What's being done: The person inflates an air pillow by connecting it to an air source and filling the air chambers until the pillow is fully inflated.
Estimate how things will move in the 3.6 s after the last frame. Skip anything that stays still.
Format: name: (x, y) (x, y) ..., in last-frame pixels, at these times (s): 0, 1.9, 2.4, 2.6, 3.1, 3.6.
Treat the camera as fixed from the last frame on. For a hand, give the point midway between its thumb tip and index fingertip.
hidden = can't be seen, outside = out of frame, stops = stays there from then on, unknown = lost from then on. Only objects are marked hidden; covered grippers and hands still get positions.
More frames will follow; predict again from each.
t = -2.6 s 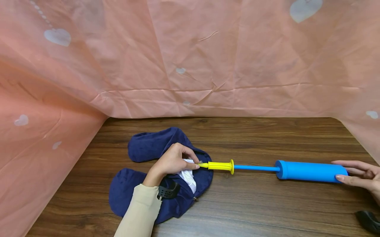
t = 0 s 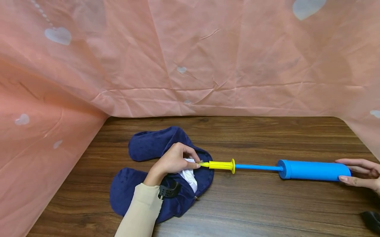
blue and yellow hand air pump: (299, 170) (261, 169) (292, 170) (291, 170) (288, 170) (267, 169)
right hand: (341, 167) (296, 168) (328, 167) unknown

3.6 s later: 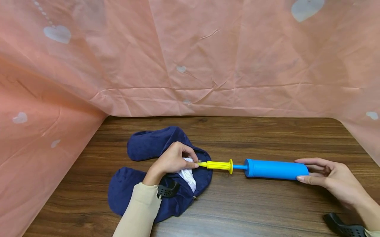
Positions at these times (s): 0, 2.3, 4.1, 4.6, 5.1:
blue and yellow hand air pump: (265, 169) hidden (276, 171) (283, 170) (289, 170)

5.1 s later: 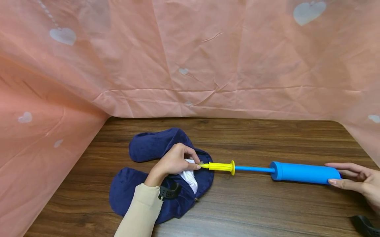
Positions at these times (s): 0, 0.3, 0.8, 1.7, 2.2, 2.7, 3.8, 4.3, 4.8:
blue and yellow hand air pump: (291, 172) (279, 173) (259, 172) (267, 173) (279, 173) (292, 173) (254, 174) (280, 173) (274, 172)
right hand: (328, 171) (314, 172) (294, 171) (302, 172) unknown

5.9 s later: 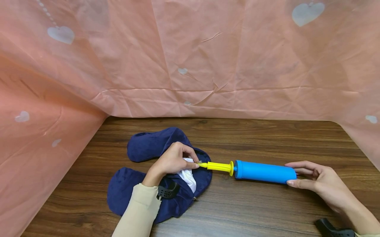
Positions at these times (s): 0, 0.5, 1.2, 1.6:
blue and yellow hand air pump: (255, 171) (259, 171) (293, 172) hidden
right hand: (290, 173) (296, 170) (336, 171) unknown

